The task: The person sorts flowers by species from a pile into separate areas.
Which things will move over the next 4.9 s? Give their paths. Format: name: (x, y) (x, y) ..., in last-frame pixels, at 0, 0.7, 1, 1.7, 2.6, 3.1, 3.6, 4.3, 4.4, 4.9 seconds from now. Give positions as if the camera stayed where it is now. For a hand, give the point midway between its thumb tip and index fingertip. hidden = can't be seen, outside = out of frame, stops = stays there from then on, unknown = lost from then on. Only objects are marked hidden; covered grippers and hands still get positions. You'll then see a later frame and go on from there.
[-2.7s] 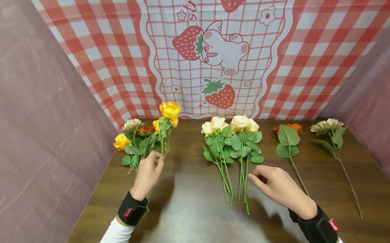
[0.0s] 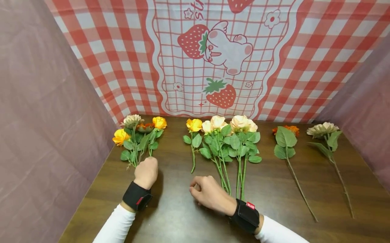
long-stemmed yellow rose: (152, 145) (165, 136) (192, 137) (200, 140) (201, 143) stops
orange gerbera: (143, 144) (143, 144) (143, 144) (143, 144) (143, 144) (144, 145) (150, 145) (185, 127) (196, 129) (218, 131)
left hand: (157, 165) (169, 164) (191, 171) (198, 174) (181, 172) (141, 176) (147, 169) (186, 177) (191, 179) (198, 177)
right hand: (194, 188) (199, 181) (196, 167) (201, 162) (204, 167) (200, 181) (200, 184) (188, 170) (190, 170) (218, 166)

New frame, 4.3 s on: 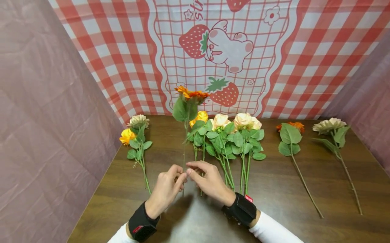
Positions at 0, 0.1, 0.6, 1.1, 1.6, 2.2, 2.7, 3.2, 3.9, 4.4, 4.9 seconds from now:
orange gerbera: (187, 125) (197, 127) (220, 129) (292, 123) (311, 142) (307, 147) (301, 146) (306, 145) stops
left hand: (189, 174) (194, 176) (201, 174) (198, 172) (199, 172) (198, 172) (198, 172) (197, 172) (177, 171) (146, 169) (149, 170)
right hand: (191, 167) (193, 168) (221, 163) (287, 155) (313, 172) (313, 171) (305, 169) (300, 172) (307, 171) (287, 163) (273, 169)

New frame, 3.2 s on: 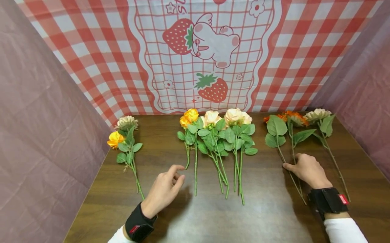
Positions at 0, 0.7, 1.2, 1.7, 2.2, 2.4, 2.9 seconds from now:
cream gerbera: (130, 140) (130, 140) (130, 140) (130, 139) (141, 130) (154, 118) (205, 122)
left hand: (189, 172) (169, 173) (136, 172) (139, 173) (148, 166) (161, 165) (202, 182)
right hand: (291, 165) (298, 164) (278, 157) (264, 164) (250, 167) (240, 167) (217, 172)

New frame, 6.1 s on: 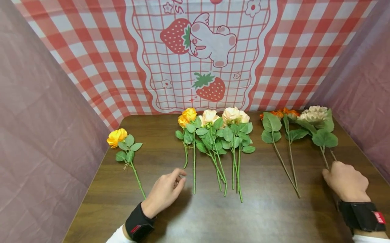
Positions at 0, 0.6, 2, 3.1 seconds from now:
long-stemmed yellow rose: (129, 157) (129, 157) (168, 132) hidden
left hand: (189, 176) (144, 174) (180, 169) unknown
right hand: (328, 171) (269, 162) (226, 178) unknown

